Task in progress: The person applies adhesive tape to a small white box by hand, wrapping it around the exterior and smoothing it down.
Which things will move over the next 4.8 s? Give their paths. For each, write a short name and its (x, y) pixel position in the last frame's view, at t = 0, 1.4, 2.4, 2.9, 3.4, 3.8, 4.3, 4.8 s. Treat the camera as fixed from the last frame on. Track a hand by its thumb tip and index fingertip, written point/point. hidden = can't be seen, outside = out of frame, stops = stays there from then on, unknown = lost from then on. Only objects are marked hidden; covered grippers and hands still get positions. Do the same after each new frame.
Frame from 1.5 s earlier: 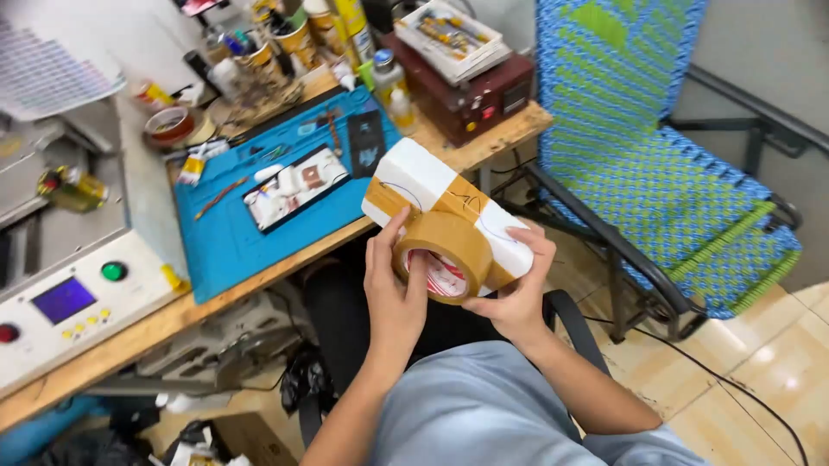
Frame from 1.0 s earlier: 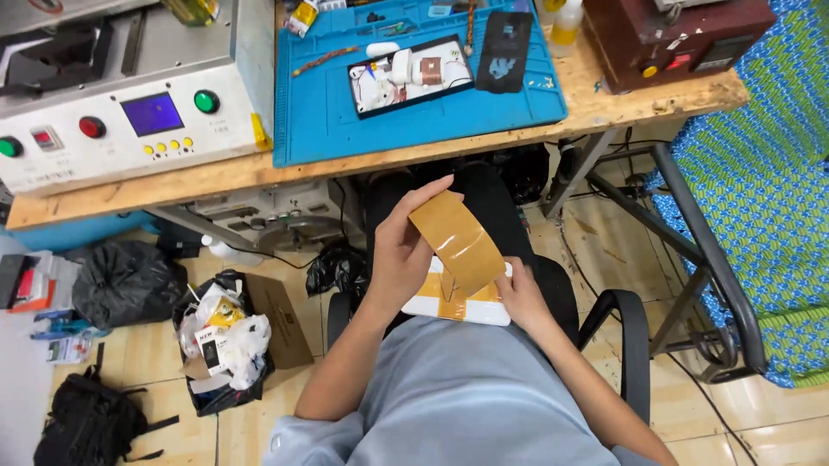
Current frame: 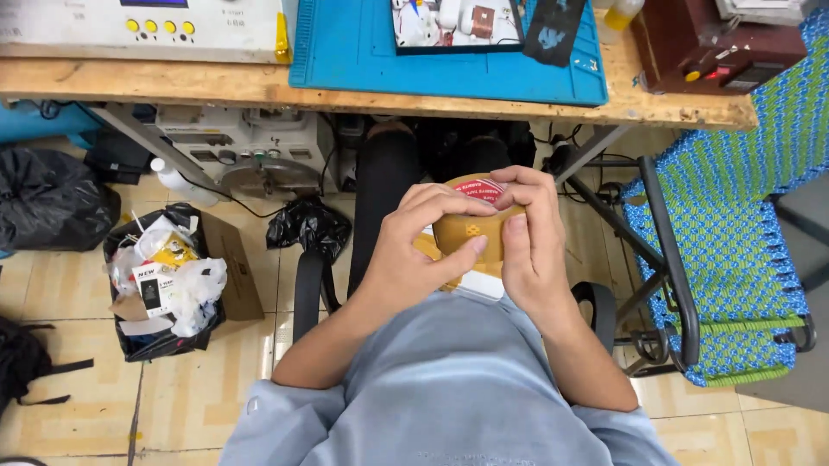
brown packing tape roll: (473, 215) (469, 247) (477, 238) (488, 234) (492, 228) (495, 237) (502, 246) (492, 244)
left hand: (486, 248)/(489, 211) (477, 255)/(490, 230) (483, 248)/(491, 228) (472, 247)/(498, 232) (485, 235)/(496, 220) (472, 250)/(514, 208) (489, 251)/(505, 245) (487, 233)/(486, 233)
right hand: (521, 213)/(498, 208) (514, 231)/(488, 235) (510, 230)/(496, 231) (520, 223)/(507, 225) (512, 220)/(505, 220) (527, 210)/(510, 215) (522, 222)/(509, 227) (511, 217)/(506, 228)

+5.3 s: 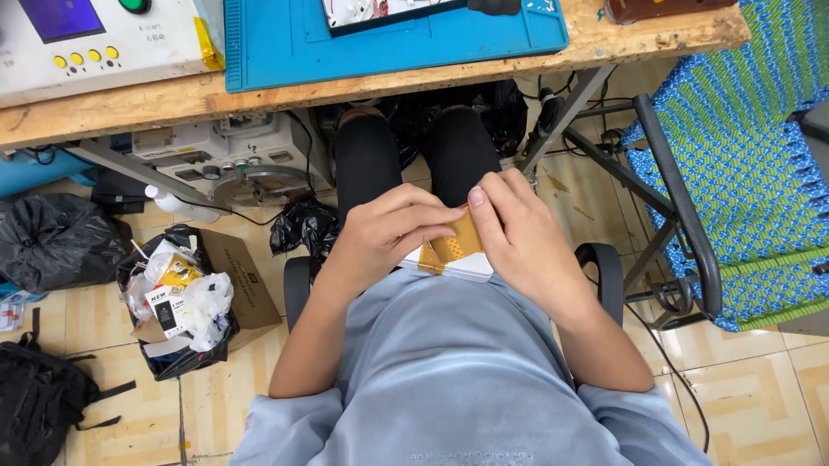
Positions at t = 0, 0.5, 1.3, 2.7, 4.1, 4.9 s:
brown packing tape roll: (462, 233) (464, 227) (468, 220) (437, 225) (476, 209) (475, 209)
small white box with brown tape: (448, 260) (448, 260) (448, 260) (448, 260) (448, 260) (438, 230)
left hand: (450, 230)/(461, 213) (451, 214)/(454, 209) (458, 217)/(463, 206) (379, 189)/(382, 189) (391, 193)/(370, 187) (389, 195)/(384, 179)
right hand: (480, 194)/(474, 216) (482, 189)/(476, 207) (487, 180)/(488, 206) (449, 260)/(459, 231) (476, 224)/(466, 186) (481, 224)/(461, 179)

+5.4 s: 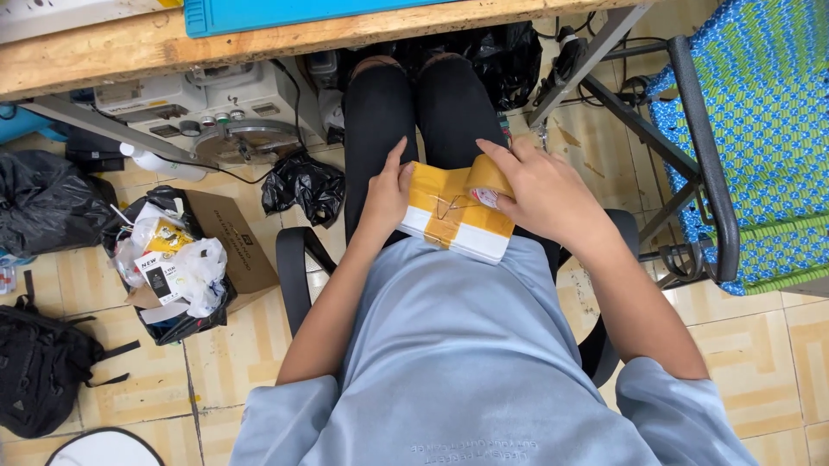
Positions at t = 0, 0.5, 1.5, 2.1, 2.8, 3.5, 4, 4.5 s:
brown packing tape roll: (492, 181) (509, 188) (580, 217) (582, 207) (519, 260) (433, 292) (437, 292) (436, 274)
small white box with brown tape: (455, 212) (458, 212) (461, 222) (464, 219) (471, 202) (434, 202) (421, 209) (423, 209)
left hand: (408, 167)/(405, 141) (430, 152)/(426, 167) (402, 166)/(419, 184) (392, 168)/(414, 183) (382, 158)/(404, 189) (431, 174)/(406, 151) (437, 194)/(410, 158) (446, 204)/(415, 155)
right hand: (501, 201)/(481, 145) (518, 204)/(528, 153) (585, 217)/(569, 182) (581, 210)/(593, 162) (526, 222)/(492, 208) (427, 267)/(423, 248) (425, 273)/(411, 248) (422, 257)/(411, 237)

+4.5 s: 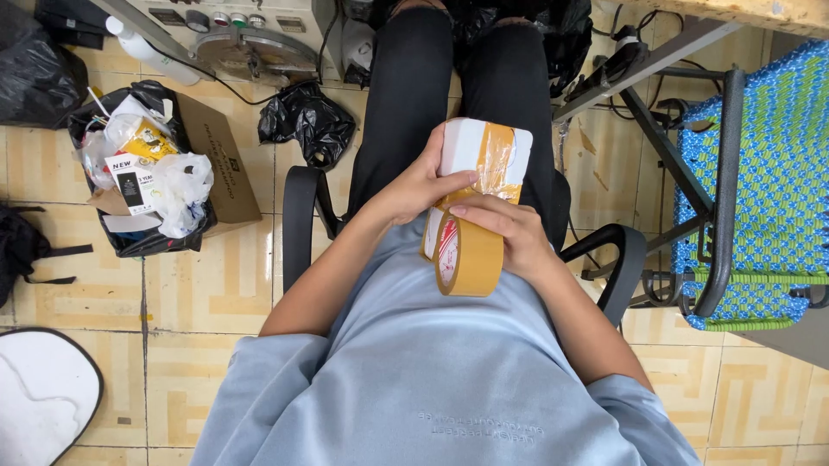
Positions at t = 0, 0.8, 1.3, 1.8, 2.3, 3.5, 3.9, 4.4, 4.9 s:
brown packing tape roll: (468, 254) (474, 239) (471, 269) (507, 239) (540, 187) (558, 203) (514, 309) (516, 303) (494, 296)
small white box with brown tape: (479, 184) (479, 184) (483, 195) (486, 202) (478, 219) (477, 226) (462, 227) (459, 234) (452, 238)
left hand: (485, 181)/(461, 120) (464, 167)/(463, 117) (446, 140)/(469, 135) (464, 157)/(483, 148) (465, 158)/(489, 147) (495, 269)/(503, 192) (461, 257)/(482, 226) (458, 263)/(485, 237) (411, 268)/(444, 192)
right hand: (456, 233)/(452, 209) (457, 212)/(474, 169) (453, 252)/(445, 220) (483, 221)/(488, 181) (523, 142)/(522, 122) (526, 183)/(575, 110) (497, 278)/(489, 245) (504, 277)/(509, 240) (487, 286)/(503, 238)

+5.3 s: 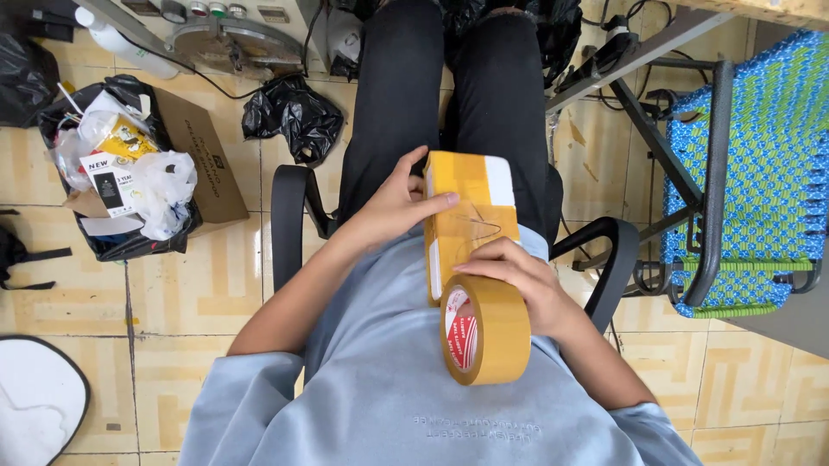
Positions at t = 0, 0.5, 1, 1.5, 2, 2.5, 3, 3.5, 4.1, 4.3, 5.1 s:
brown packing tape roll: (484, 329) (491, 328) (505, 282) (514, 250) (525, 222) (516, 241) (551, 213) (566, 219) (575, 250) (583, 260) (571, 193)
small white box with brown tape: (471, 221) (485, 212) (490, 217) (492, 223) (491, 244) (495, 247) (498, 243) (491, 240) (487, 243) (485, 241) (505, 258)
left hand: (456, 201)/(425, 150) (471, 205)/(460, 130) (471, 217)/(467, 144) (452, 163)/(480, 155) (451, 281)/(471, 156) (482, 289)/(483, 158) (495, 281)/(495, 158) (489, 286)/(488, 143) (486, 304)/(496, 145) (475, 311)/(492, 142) (495, 298)/(498, 163)
right hand: (457, 305)/(461, 264) (472, 304)/(458, 276) (486, 262)/(483, 253) (511, 226)/(489, 224) (511, 202)/(510, 185) (489, 219)/(502, 173) (526, 186)/(545, 132) (538, 187)/(576, 139) (546, 215)/(594, 180) (553, 231)/(607, 193) (541, 150)/(573, 113)

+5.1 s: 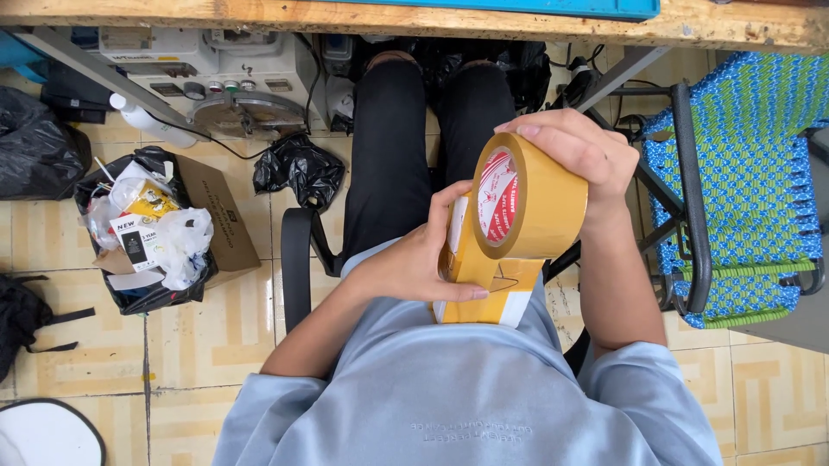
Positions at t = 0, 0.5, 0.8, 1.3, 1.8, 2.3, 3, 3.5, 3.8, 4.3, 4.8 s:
brown packing tape roll: (528, 195) (539, 171) (552, 160) (559, 282) (453, 301) (457, 301) (450, 315) (461, 303) (464, 288) (471, 240) (476, 231)
small white box with brown tape: (490, 264) (501, 259) (512, 257) (469, 247) (446, 210) (451, 224) (458, 227) (465, 226) (473, 224) (470, 252) (472, 254)
left hand: (485, 302)/(474, 183) (485, 293)/(480, 195) (481, 320)/(472, 200) (457, 267)/(488, 206) (444, 180)/(409, 159) (451, 203)/(417, 180) (448, 231)/(428, 166) (454, 233)/(436, 168) (439, 188)/(454, 172) (415, 182)/(450, 175) (403, 189)/(453, 172)
right hand: (500, 163)/(519, 131) (509, 136)/(535, 105) (558, 100)/(554, 74) (547, 230)/(505, 209) (455, 262)/(439, 258) (461, 269)/(449, 268) (441, 293)/(427, 267) (446, 273)/(429, 262) (449, 271)/(440, 244) (450, 209)/(444, 195) (467, 201)/(456, 208)

